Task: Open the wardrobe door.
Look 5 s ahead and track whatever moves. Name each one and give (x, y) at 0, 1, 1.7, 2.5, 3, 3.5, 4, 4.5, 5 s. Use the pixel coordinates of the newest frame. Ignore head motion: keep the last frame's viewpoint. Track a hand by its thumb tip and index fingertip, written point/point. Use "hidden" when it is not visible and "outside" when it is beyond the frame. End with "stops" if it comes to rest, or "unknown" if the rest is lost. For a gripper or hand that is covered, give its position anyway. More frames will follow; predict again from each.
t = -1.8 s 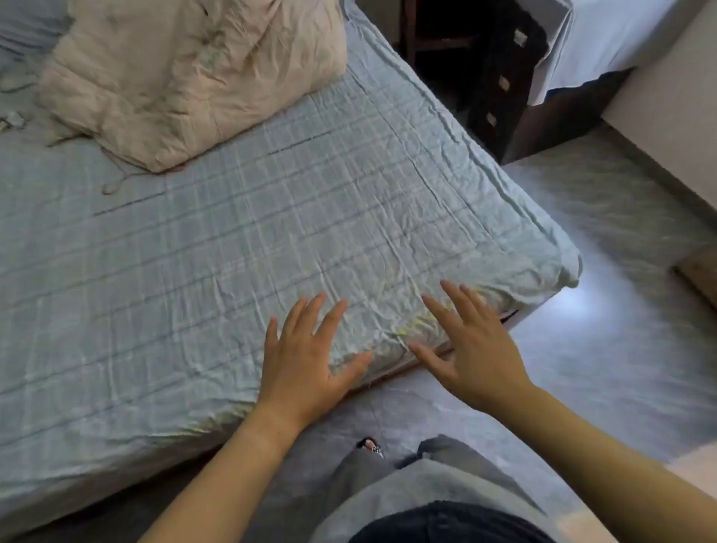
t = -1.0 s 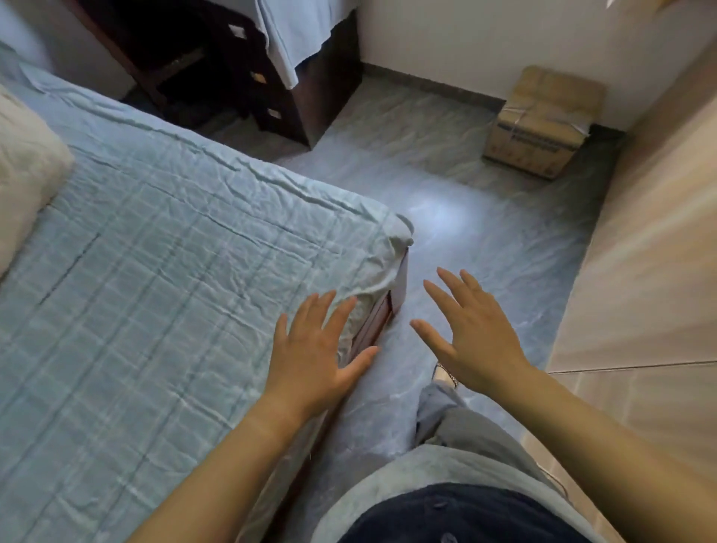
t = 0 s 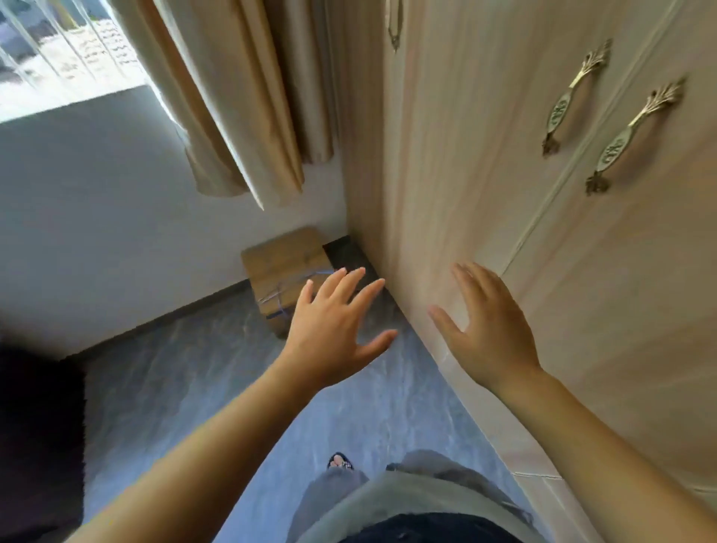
light wooden wardrobe door with brass handle: (650, 257) outside outside outside hidden hidden hidden hidden hidden
left hand: (400, 329)/(382, 274) (576, 114)/(626, 53) (560, 110)/(612, 56) (520, 286)/outside unknown
right hand: (430, 303)/(455, 267) (606, 143)/(651, 126) (564, 184)/(606, 152) (489, 368)/(543, 360) outside outside unknown

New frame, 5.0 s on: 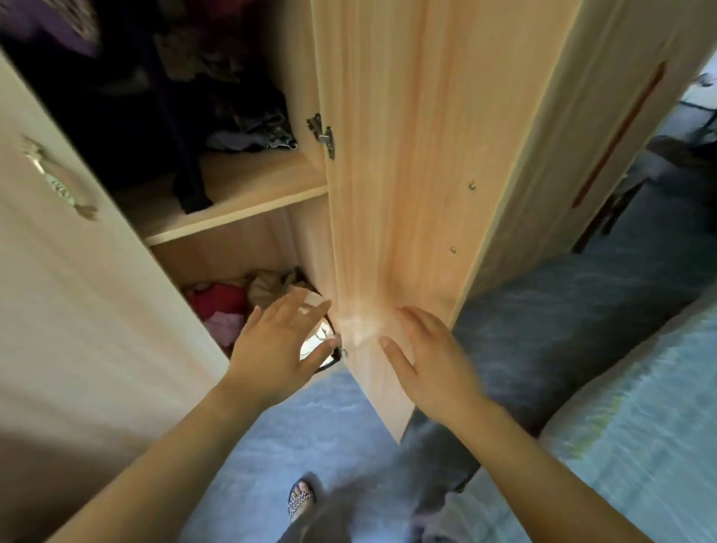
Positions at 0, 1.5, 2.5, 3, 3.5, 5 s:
light wooden wardrobe door with brass handle: (73, 313) outside outside outside outside outside
left hand: (334, 338)/(328, 304) (77, 200)/(44, 180) outside outside outside unknown
right hand: (387, 338)/(394, 308) (57, 140)/(39, 96) outside outside unknown

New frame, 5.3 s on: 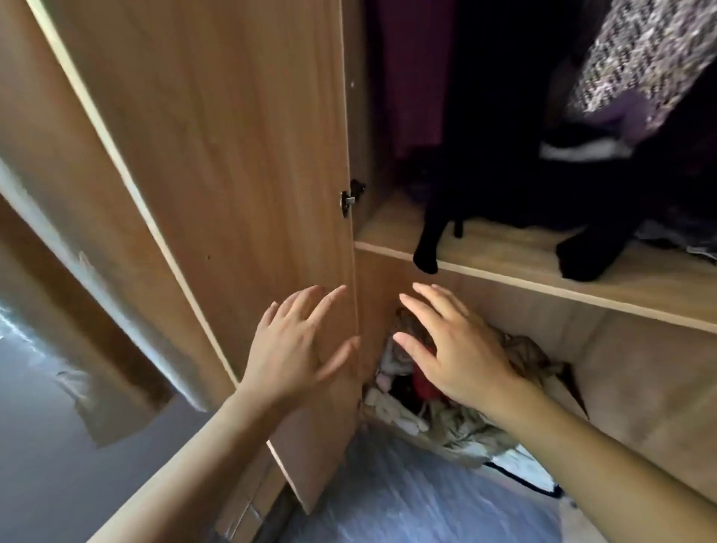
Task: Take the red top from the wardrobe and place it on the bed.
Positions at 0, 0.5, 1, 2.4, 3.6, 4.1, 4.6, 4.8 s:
black trousers on a purple hanger: (661, 157) (661, 157) (661, 157) outside outside outside outside outside
left hand: (358, 335)/(342, 285) (553, 163)/(545, 121) outside outside outside outside outside outside
right hand: (398, 331)/(401, 296) (593, 135)/(608, 102) outside unknown

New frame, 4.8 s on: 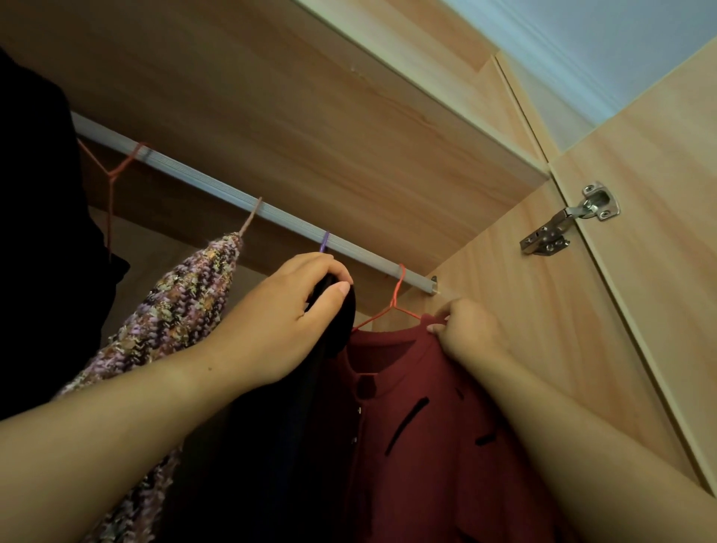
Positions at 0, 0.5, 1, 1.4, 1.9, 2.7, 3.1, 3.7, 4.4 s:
red patterned top on an orange hanger: (431, 470) (420, 450) outside hidden hidden hidden hidden hidden hidden
black trousers on a purple hanger: (269, 459) (261, 448) outside outside outside stops
left hand: (346, 280)/(357, 282) (343, 280)/(361, 281) (380, 335)/(379, 271) outside/(496, 489) unknown
right hand: (428, 326)/(435, 319) (461, 285)/(464, 282) (501, 391)/(501, 380) outside unknown

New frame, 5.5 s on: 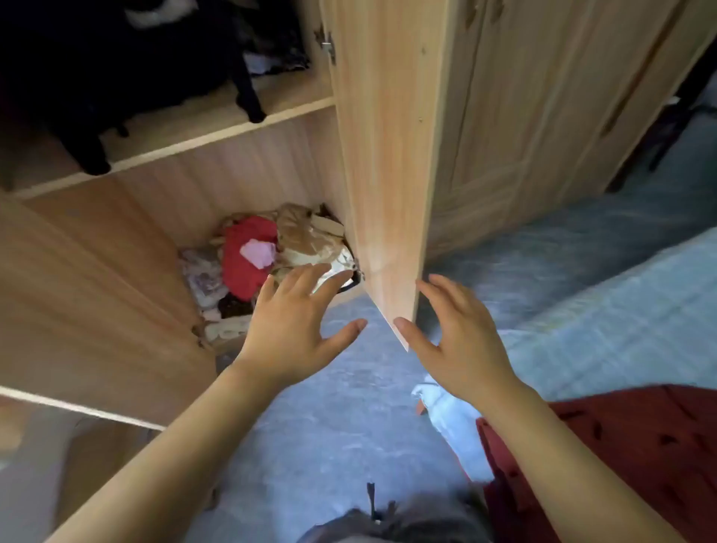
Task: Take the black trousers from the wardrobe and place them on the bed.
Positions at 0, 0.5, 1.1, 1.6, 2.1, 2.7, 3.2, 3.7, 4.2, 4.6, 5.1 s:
black trousers on a purple hanger: (230, 39) (230, 39) (230, 39) (230, 39) outside outside outside outside outside outside outside
left hand: (363, 320)/(348, 277) (185, 111)/(168, 85) outside outside outside outside outside outside outside outside outside
right hand: (400, 318)/(417, 291) (200, 98)/(222, 77) outside outside unknown

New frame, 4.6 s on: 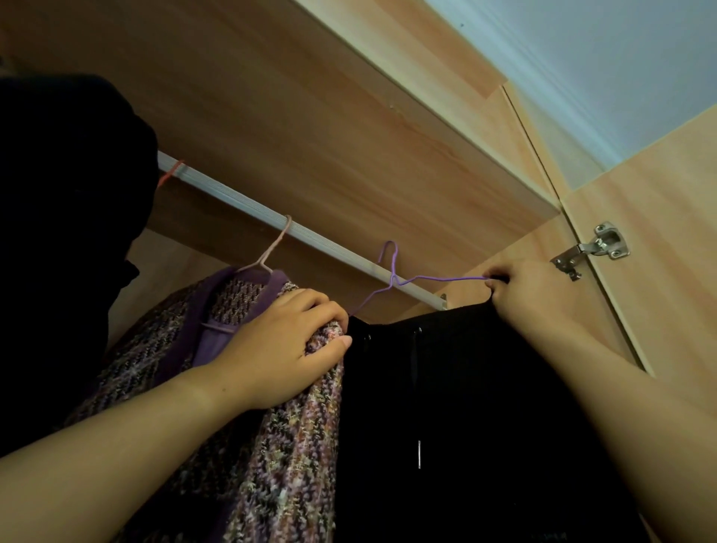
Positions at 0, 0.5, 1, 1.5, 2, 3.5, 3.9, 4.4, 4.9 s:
black trousers on a purple hanger: (465, 459) outside hidden hidden hidden hidden hidden hidden hidden
left hand: (348, 334)/(349, 330) (383, 367)/(383, 328) outside/(525, 534) unknown
right hand: (492, 276)/(484, 274) (628, 381)/(609, 365) outside unknown

